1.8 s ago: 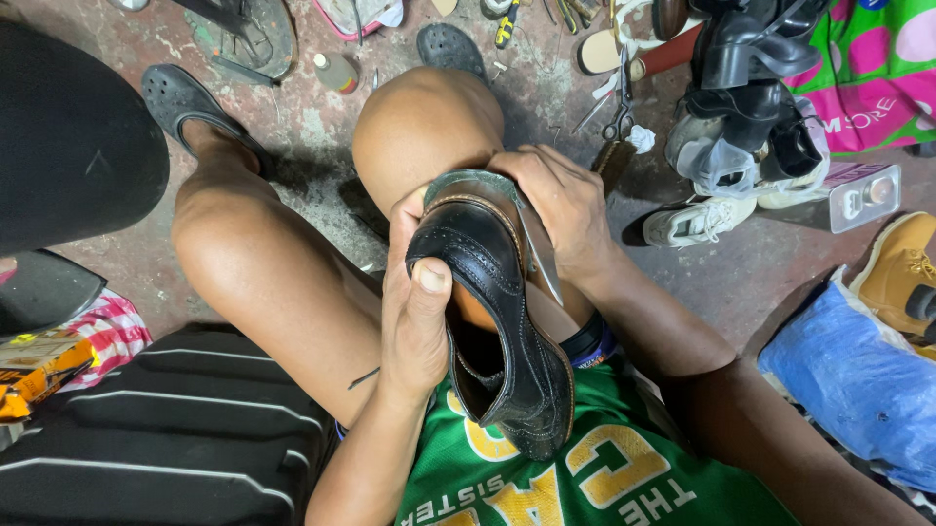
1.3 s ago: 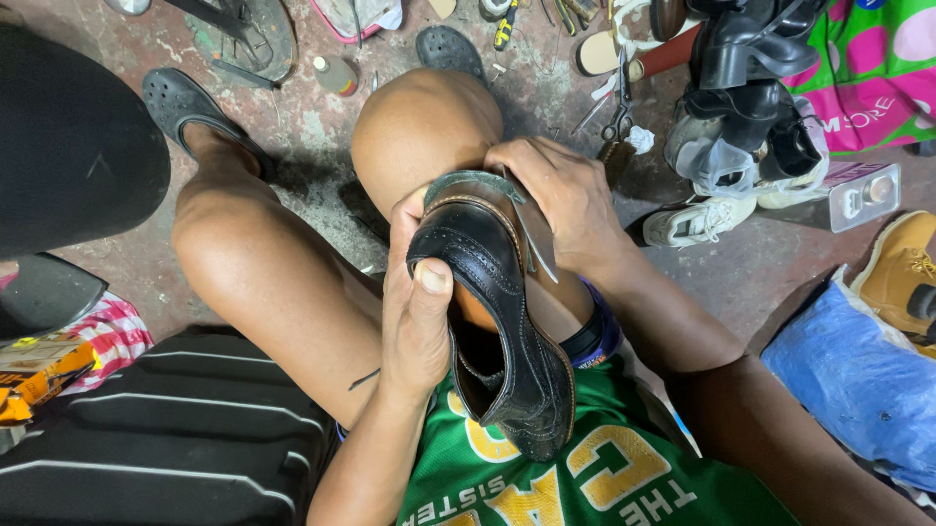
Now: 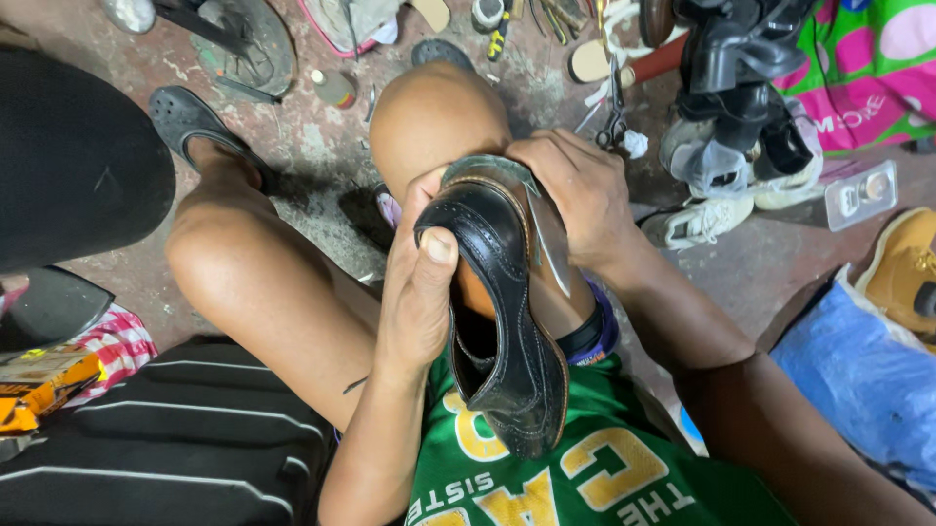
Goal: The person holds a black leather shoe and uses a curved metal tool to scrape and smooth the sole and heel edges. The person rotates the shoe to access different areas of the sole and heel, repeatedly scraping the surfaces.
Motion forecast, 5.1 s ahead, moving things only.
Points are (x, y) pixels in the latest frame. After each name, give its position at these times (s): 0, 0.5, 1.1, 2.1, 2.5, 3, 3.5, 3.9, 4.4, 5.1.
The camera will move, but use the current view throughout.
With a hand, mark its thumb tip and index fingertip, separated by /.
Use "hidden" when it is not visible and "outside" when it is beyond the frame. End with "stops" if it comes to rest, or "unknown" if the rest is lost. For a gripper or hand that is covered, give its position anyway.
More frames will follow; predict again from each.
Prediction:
black leather brogue shoe: (494, 304) (495, 300) (482, 264) (477, 241) (483, 237) (486, 241) (485, 236) (485, 245) stops
curved metal knife: (547, 245) (547, 218) (578, 224) (563, 219) (563, 207) (560, 189) (570, 221) (570, 222) (559, 198) (571, 228)
left hand: (442, 235)/(470, 175) (438, 232)/(470, 170) (515, 262)/(483, 143) (525, 240)/(455, 142) (531, 249)/(460, 148) (529, 258)/(463, 159) (533, 244)/(460, 150) (533, 253)/(465, 152) (530, 265)/(467, 162) (530, 263)/(474, 167)
right hand: (499, 191)/(512, 152) (500, 189)/(509, 148) (555, 200)/(542, 167) (529, 168)/(540, 137) (536, 162)/(542, 137) (536, 158)/(541, 129) (542, 178)/(548, 152) (533, 179)/(544, 145) (533, 168)/(538, 136) (526, 207)/(541, 161)

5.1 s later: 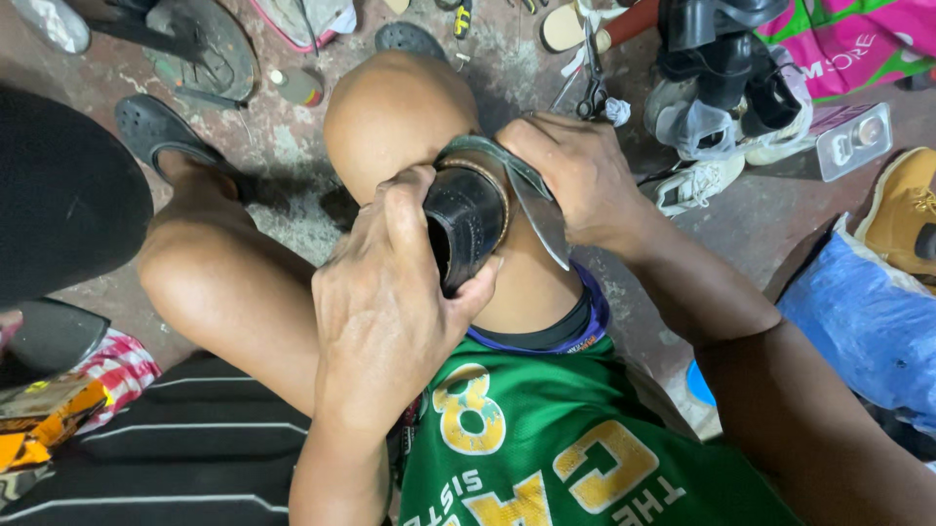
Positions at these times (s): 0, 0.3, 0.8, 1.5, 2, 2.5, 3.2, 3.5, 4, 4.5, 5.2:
black leather brogue shoe: (446, 256) (447, 262) (447, 269) (445, 260) (434, 259) (435, 264) (437, 263) (432, 261) (441, 263) (431, 269) (398, 244)
curved metal knife: (541, 222) (536, 214) (542, 214) (555, 231) (560, 245) (548, 238) (541, 205) (556, 237) (550, 236) (560, 230) (564, 250)
left hand: (496, 265)/(422, 174) (494, 270)/(424, 177) (482, 294)/(432, 193) (496, 280)/(464, 191) (491, 281)/(458, 184) (487, 289)/(451, 194) (486, 288)/(453, 193) (491, 281)/(460, 186) (488, 291)/(460, 193) (487, 313)/(474, 209) (497, 275)/(464, 181)
right hand: (492, 205)/(503, 155) (505, 185)/(502, 144) (514, 202)/(502, 163) (515, 201)/(523, 167) (522, 210)/(518, 173) (497, 222)/(511, 170) (513, 187)/(514, 160) (518, 210)/(524, 175) (503, 204)/(515, 172) (527, 221)/(517, 184) (523, 190)/(525, 167)

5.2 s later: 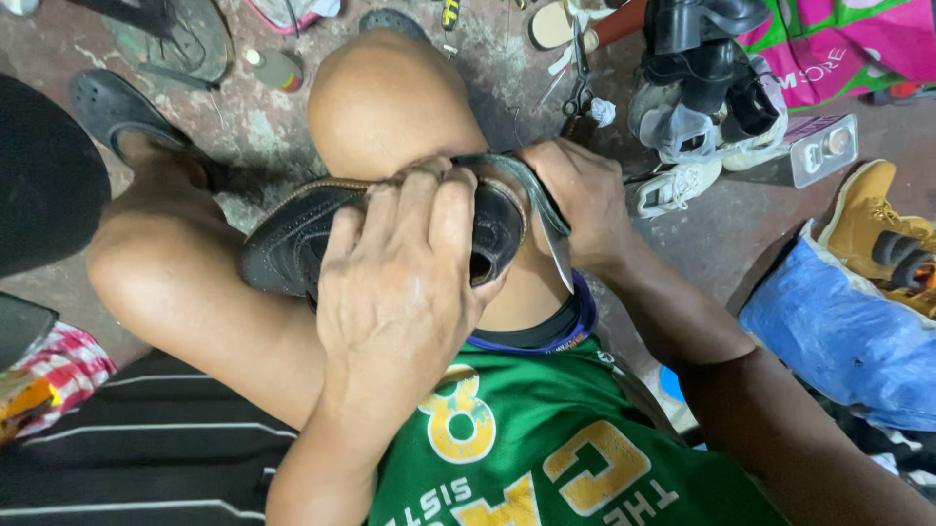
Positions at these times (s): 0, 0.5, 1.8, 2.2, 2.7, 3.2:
black leather brogue shoe: (388, 237) (383, 237) (383, 242) (381, 240) (378, 245) (360, 237)
curved metal knife: (556, 245) (546, 232) (548, 228) (533, 193) (527, 203) (543, 251)
left hand: (489, 270)/(458, 172) (479, 274)/(456, 180) (477, 273)/(459, 183) (488, 269)/(455, 197) (523, 265)/(468, 283) (524, 264)/(470, 272)
right hand: (515, 183)/(518, 160) (506, 179)/(512, 150) (504, 183)/(510, 157) (501, 176)/(506, 149) (491, 187)/(499, 159) (493, 219)/(506, 182)

